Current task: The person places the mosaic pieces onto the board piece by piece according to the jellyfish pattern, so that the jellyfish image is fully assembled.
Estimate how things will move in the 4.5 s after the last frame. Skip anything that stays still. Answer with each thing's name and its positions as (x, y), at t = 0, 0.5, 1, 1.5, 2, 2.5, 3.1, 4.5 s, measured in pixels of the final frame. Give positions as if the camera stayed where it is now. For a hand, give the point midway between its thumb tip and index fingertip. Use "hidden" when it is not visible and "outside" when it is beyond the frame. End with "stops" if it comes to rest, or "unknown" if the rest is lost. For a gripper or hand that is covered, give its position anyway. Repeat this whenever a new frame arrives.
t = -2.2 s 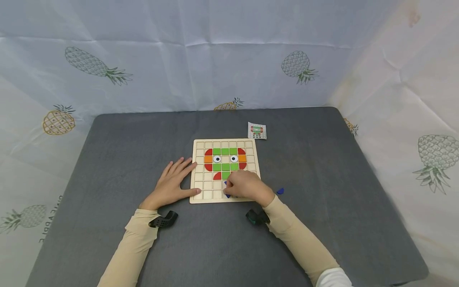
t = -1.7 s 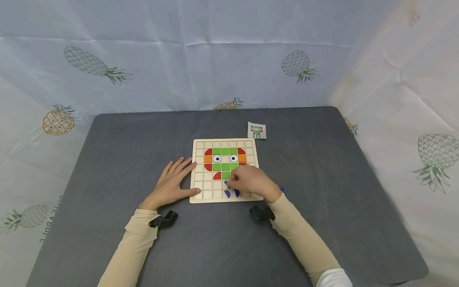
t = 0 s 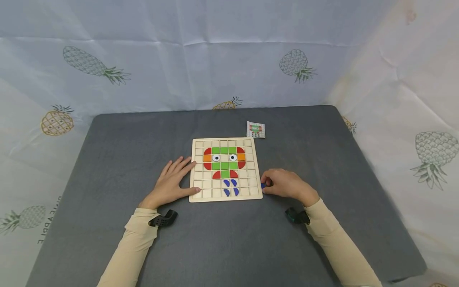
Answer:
blue half-round mosaic piece: (264, 185) (262, 176) (253, 168) (240, 165) (225, 168) (219, 180) (217, 185) (217, 184)
right hand: (263, 190) (262, 179) (254, 168) (241, 164) (224, 169) (216, 179) (216, 184) (249, 170)

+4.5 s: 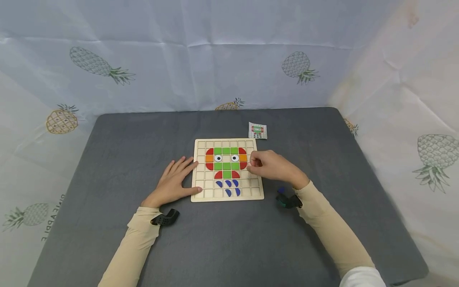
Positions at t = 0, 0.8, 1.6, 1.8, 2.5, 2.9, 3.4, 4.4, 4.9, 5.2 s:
blue half-round mosaic piece: (282, 190) (282, 190) (280, 191) (280, 189) (271, 177) (255, 175) (235, 178) hidden (221, 194) (220, 193)
right hand: (251, 170) (274, 179) (280, 196) (281, 194) (271, 178) (256, 175) (233, 179) (221, 195) (222, 195) (220, 185)

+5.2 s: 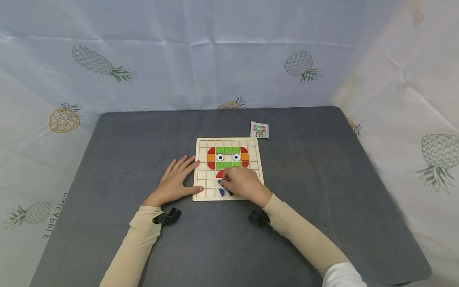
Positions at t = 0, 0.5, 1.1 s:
right hand: (222, 185) (222, 185) (223, 195)

